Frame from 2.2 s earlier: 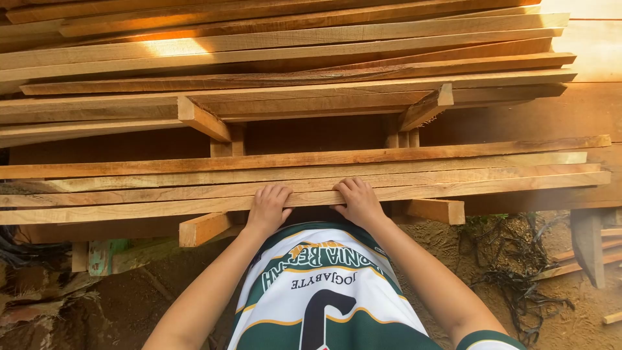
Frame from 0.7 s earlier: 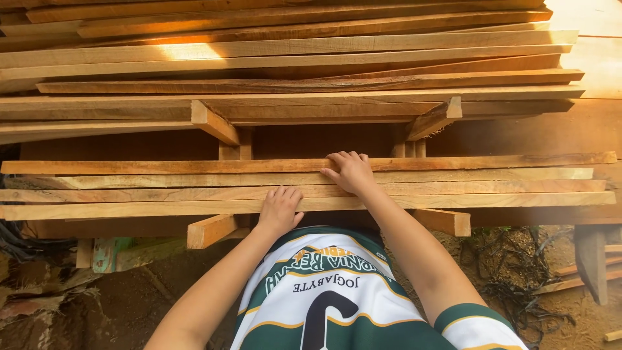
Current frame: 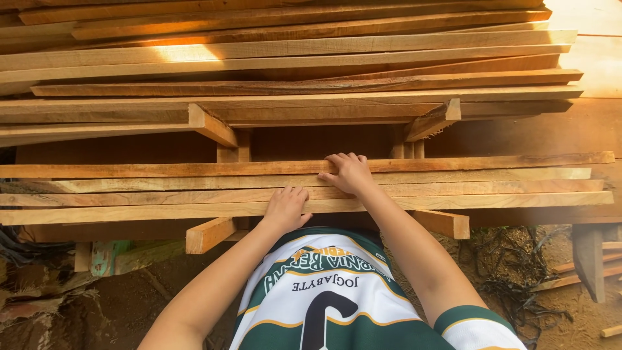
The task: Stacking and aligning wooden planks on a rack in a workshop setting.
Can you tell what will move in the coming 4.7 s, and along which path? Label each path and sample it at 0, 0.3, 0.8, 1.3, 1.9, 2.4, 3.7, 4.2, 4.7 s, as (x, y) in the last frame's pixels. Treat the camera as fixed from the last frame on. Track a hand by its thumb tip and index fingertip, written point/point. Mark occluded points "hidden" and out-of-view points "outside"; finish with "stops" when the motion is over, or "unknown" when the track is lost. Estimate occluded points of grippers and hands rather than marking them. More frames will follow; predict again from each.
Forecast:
light tan wooden plank: (305, 99) (305, 99) (307, 96) (305, 107) (318, 90) (311, 183) (308, 198) stops
left hand: (308, 215)/(303, 200) (316, 212)/(304, 199) (278, 122)/(270, 89) (275, 117)/(272, 94) (284, 108)/(283, 70) (299, 195)/(298, 177) (300, 211)/(296, 192) stops
right hand: (320, 173)/(326, 161) (319, 171)/(326, 161) (332, 121)/(345, 86) (338, 119)/(340, 86) (343, 102)/(348, 74) (347, 196)/(348, 178) (339, 208)/(346, 194) (336, 211)/(338, 194) (332, 203)/(339, 186)

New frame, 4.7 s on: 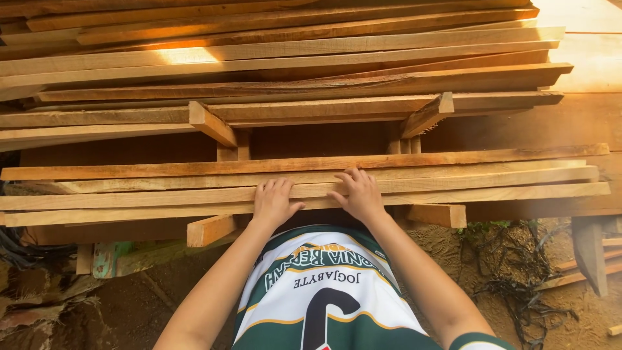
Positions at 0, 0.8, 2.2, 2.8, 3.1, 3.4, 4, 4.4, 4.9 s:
wooden plank with dark stain: (303, 110) (303, 110) (303, 110) (303, 110) (303, 110) (303, 110) (303, 110) (300, 110) (305, 97)
left hand: (299, 205)/(292, 185) (299, 205)/(292, 186) (303, 212)/(294, 177) (299, 211)/(296, 179) (298, 210)/(296, 178) (297, 210)/(294, 177) (298, 153)/(289, 139) (270, 119)/(262, 96) (291, 97)/(290, 84)
right hand: (330, 193)/(336, 176) (331, 199)/(336, 184) (325, 190)/(330, 179) (313, 189)/(323, 175) (316, 158)/(328, 155) (312, 159)/(329, 157) (319, 127)/(327, 103) (325, 111)/(329, 92) (319, 98)/(327, 86)

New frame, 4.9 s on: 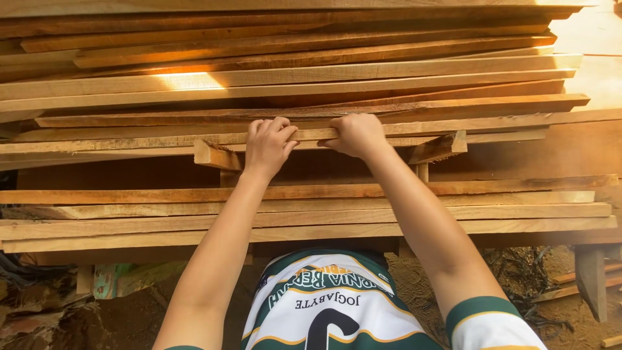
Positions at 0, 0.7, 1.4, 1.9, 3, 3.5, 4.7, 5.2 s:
wooden plank with dark stain: (309, 134) (326, 182) (316, 219) stops
left hand: (296, 144)/(295, 130) (310, 196)/(292, 177) (300, 235)/(292, 216) (299, 233)/(286, 216) (303, 242)/(289, 203) (306, 239)/(290, 202) (303, 237)/(289, 203) (308, 238)/(290, 203)
right hand: (326, 147)/(335, 132) (368, 191)/(378, 179) (349, 229)/(355, 217) (345, 229)/(352, 214) (338, 230)/(344, 214) (340, 232)/(344, 217) (330, 230)/(332, 214) (331, 228)/(334, 214)

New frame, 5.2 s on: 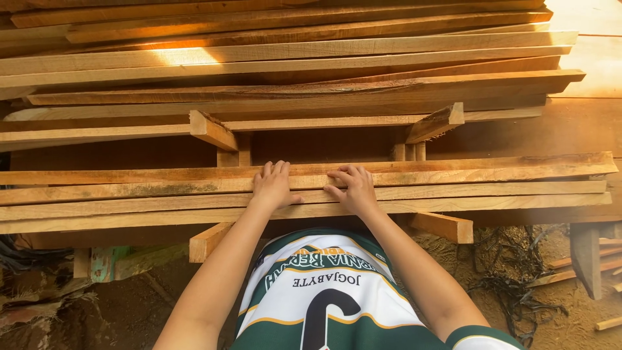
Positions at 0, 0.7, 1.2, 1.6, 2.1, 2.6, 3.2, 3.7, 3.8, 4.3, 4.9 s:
left hand: (303, 198)/(285, 165) (305, 220)/(297, 174) (301, 217)/(299, 180) (299, 216)/(298, 178) (298, 215)/(297, 177) (316, 216)/(304, 169) (316, 215)/(305, 171) (316, 217)/(303, 172) (317, 217)/(304, 173) (322, 209)/(306, 174) (316, 173)/(309, 164)
right hand: (326, 188)/(329, 175) (329, 185)/(330, 176) (308, 159)/(331, 162) (303, 150)/(328, 163) (302, 146)/(325, 161) (312, 149)/(327, 161) (302, 150)/(319, 166) (303, 152)/(320, 161) (308, 153)/(318, 155) (314, 221)/(324, 173) (326, 223)/(324, 175)

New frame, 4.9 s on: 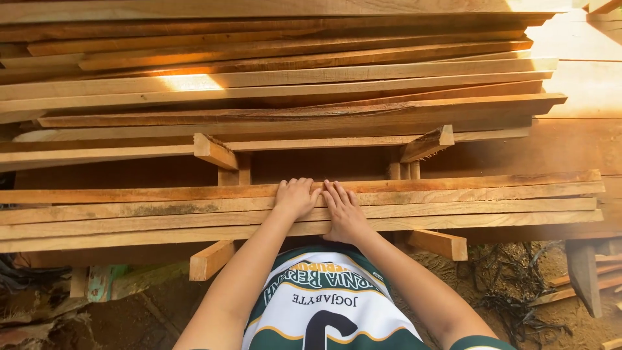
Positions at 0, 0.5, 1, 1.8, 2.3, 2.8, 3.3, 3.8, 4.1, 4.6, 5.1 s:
smooth pale wooden plank: (301, 143) (301, 143) (306, 139) (312, 119) (311, 178) (307, 185) stops
left hand: (317, 190)/(311, 181) (295, 162)/(286, 144) (274, 144)/(276, 135) (309, 120)/(295, 116) (307, 185)/(300, 177) (308, 192)/(298, 180) (302, 203)/(296, 185) (303, 203)/(294, 182) (304, 201)/(294, 180) (317, 218)/(298, 172) (319, 234)/(312, 182)
right hand: (328, 239)/(325, 192) (321, 172)/(328, 153) (312, 146)/(318, 129) (324, 123)/(343, 117) (323, 188)/(334, 173) (321, 193)/(329, 176) (326, 197)/(328, 180) (315, 189)/(321, 177) (311, 187)/(318, 174) (306, 166)/(329, 182) (318, 170)/(329, 181)

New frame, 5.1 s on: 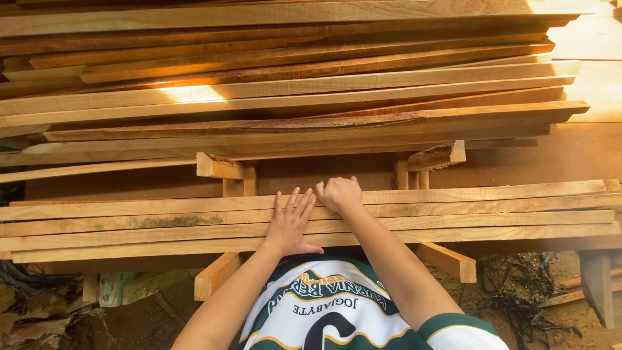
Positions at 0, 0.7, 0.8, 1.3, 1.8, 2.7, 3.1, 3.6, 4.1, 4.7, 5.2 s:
left hand: (321, 252)/(315, 199) (316, 250)/(315, 199) (316, 249)/(315, 198) (316, 250)/(315, 200) (319, 252)/(316, 200) (306, 249)/(305, 207) (304, 248)/(306, 205) (296, 248)/(304, 204) (302, 246)/(306, 204) stops
right hand: (321, 185)/(332, 194) (312, 185)/(329, 196) (311, 185)/(328, 199) (312, 187)/(328, 194) (323, 193)/(330, 196) (333, 254)/(334, 202) (333, 252)/(336, 202) (340, 250)/(339, 208) (332, 184)/(350, 193) (329, 176)/(343, 188) (343, 204)/(347, 187)

